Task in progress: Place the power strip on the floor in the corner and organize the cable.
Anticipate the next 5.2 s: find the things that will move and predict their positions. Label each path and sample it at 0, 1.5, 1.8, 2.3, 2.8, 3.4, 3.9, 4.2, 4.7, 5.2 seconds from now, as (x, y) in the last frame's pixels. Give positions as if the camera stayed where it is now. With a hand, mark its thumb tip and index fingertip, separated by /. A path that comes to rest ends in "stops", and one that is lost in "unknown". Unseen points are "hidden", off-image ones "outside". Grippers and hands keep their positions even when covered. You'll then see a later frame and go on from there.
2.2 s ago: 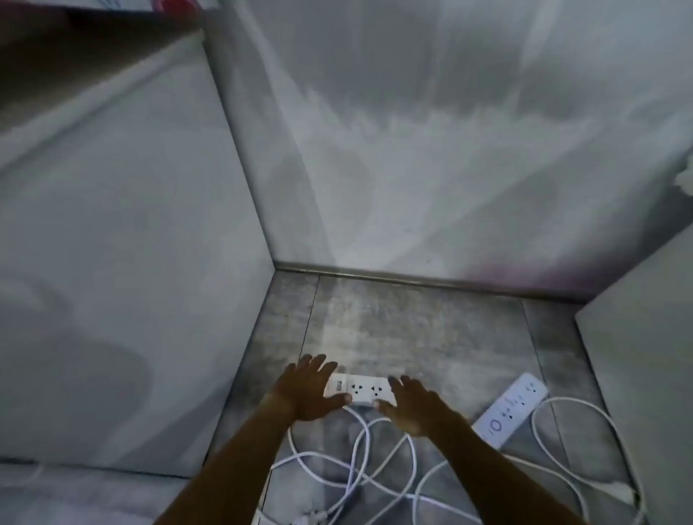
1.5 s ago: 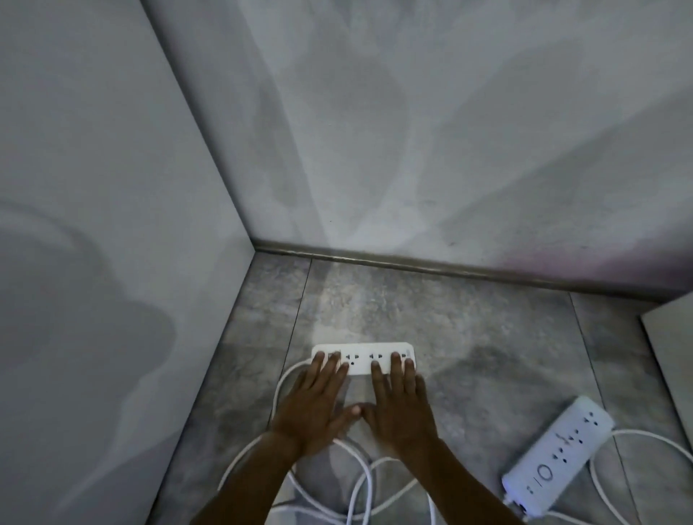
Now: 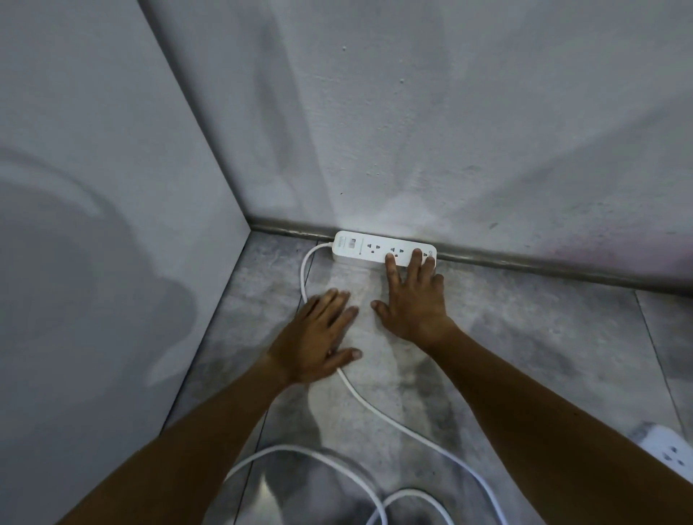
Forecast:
white three-socket power strip with cable: (384, 250) (384, 262) (388, 264) (388, 268) (389, 271) (387, 263) (386, 260) (384, 255) (380, 258) (378, 272)
left hand: (359, 350)/(354, 307) (326, 288)/(309, 298) (357, 283)/(342, 288) (373, 298)/(378, 300) (386, 322)/(396, 314) (334, 349)/(365, 341) (335, 381)/(316, 338) (336, 359)/(303, 320) (325, 351)/(302, 309) (318, 515)/(302, 434)
right hand: (373, 299)/(394, 253) (447, 386)/(448, 406) (391, 386)/(406, 401) (391, 365)/(376, 373) (394, 363)/(381, 363) (413, 417)/(417, 383) (460, 420)/(451, 375) (456, 411)/(441, 367) (443, 396)/(435, 350) outside/(381, 494)

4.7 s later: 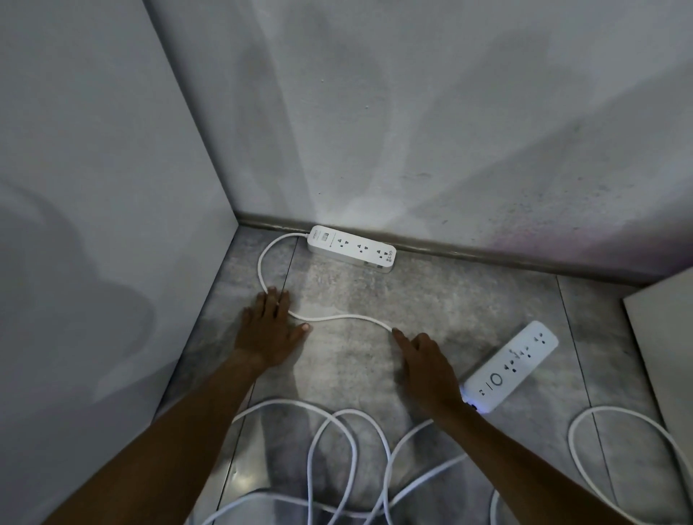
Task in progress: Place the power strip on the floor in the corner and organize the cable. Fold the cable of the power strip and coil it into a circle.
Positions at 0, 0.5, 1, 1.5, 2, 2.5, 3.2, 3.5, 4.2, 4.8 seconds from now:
white three-socket power strip with cable: (352, 246) (350, 255) (350, 255) (351, 267) (352, 290) (354, 287) (327, 290) (330, 281) (343, 279) (349, 278)
left hand: (306, 325)/(286, 292) (303, 446)/(288, 390) outside (268, 419)/(270, 390) outside outside (250, 415)/(277, 507) (205, 438)/outside (25, 350)/outside (55, 267)/(75, 373)
right hand: (403, 358)/(397, 322) (358, 483)/(352, 427) outside (302, 410)/(314, 381) (674, 468)/outside unknown

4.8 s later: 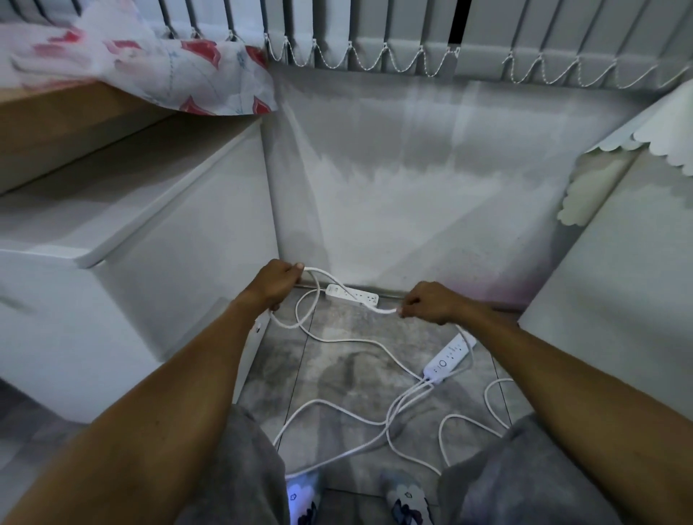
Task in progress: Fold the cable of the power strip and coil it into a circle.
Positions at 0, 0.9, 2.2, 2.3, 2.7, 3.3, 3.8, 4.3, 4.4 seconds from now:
left hand: (299, 262)/(297, 286) (361, 279)/(341, 304) (317, 261)/(313, 283) (326, 261)/(325, 282) (345, 277)/(344, 302) (352, 291)/(328, 308) (314, 280)/(294, 302) (293, 263)/(283, 276) (292, 265)/(283, 278)
right hand: (394, 313)/(404, 321) (348, 309)/(367, 287) (403, 330)/(397, 330) (387, 332)/(378, 334) (350, 314)/(335, 314) (378, 314)/(383, 295) (459, 343)/(465, 347) (423, 328)/(418, 322) (432, 316)/(430, 315)

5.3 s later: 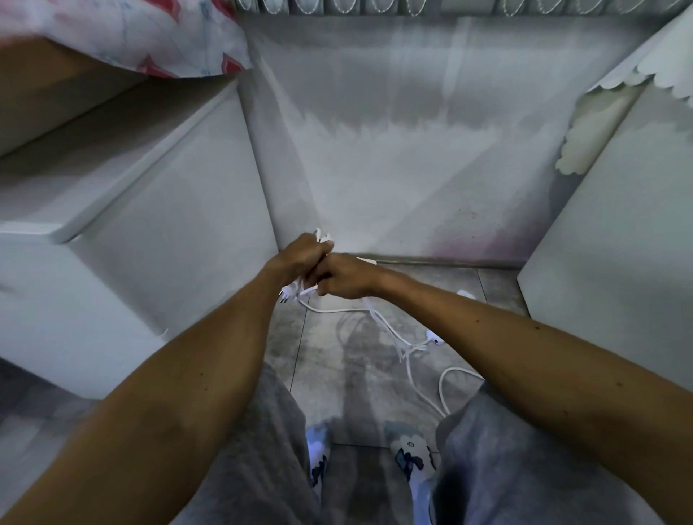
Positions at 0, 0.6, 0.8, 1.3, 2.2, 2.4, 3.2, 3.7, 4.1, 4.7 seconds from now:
white three-socket power strip with cable: (349, 262) (344, 270) (352, 264) (353, 266) (350, 258) (348, 255) (342, 247) (345, 255) stops
left hand: (329, 243)/(326, 254) (351, 261)/(341, 269) (349, 252)/(333, 259) (309, 221)/(298, 233) (325, 230)/(321, 246) (328, 227)/(325, 239) (329, 265)/(325, 270) (309, 272)/(302, 280) (307, 274)/(300, 285) (313, 273)/(314, 280)
right hand: (324, 288)/(310, 290) (364, 279)/(360, 264) (405, 284)/(403, 287) (437, 294)/(434, 297) (327, 285)/(332, 293) (323, 277)/(318, 278) (332, 276)/(338, 260) (349, 290)/(352, 285) (342, 287)/(342, 285) (328, 283)/(315, 295)

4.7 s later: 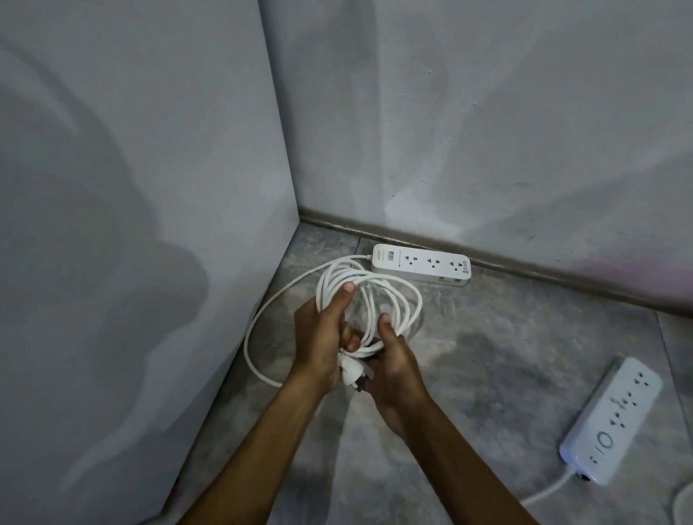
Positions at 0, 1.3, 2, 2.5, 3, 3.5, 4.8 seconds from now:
left hand: (354, 290)/(352, 310) (353, 325)/(365, 309) (367, 327)/(355, 328) (357, 318)/(352, 325) (339, 311)/(335, 314) (328, 306)/(320, 288) (365, 308)/(345, 261)
right hand: (380, 314)/(350, 329) (365, 342)/(370, 333) (370, 335)/(388, 305) (376, 325)/(409, 324) (375, 313)/(385, 308) (365, 306)/(373, 276) (353, 294)/(365, 264)

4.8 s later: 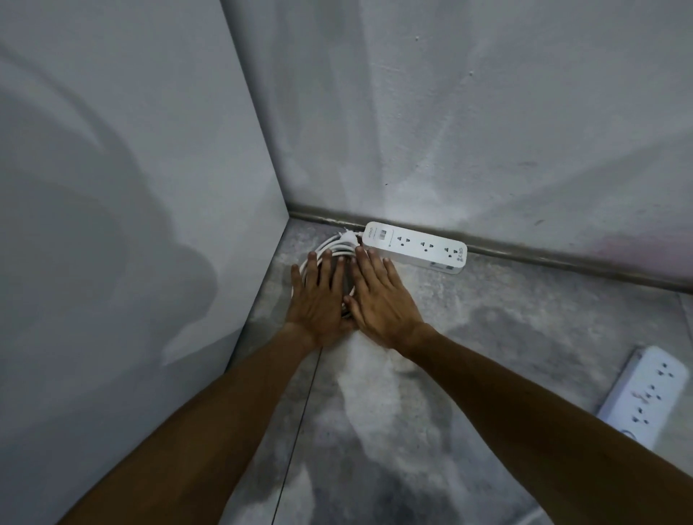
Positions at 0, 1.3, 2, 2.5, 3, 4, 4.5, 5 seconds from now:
left hand: (361, 307)/(338, 257) (351, 315)/(327, 245) (350, 318)/(318, 257) (350, 323)/(315, 258) (338, 335)/(306, 267) (328, 317)/(301, 271) (331, 319)/(313, 275) (330, 315)/(311, 272)
right hand: (348, 292)/(359, 260) (341, 294)/(356, 258) (342, 306)/(354, 274) (341, 307)/(354, 276) (342, 320)/(348, 291) (345, 320)/(347, 293) (354, 317)/(352, 299) (353, 318)/(359, 303)

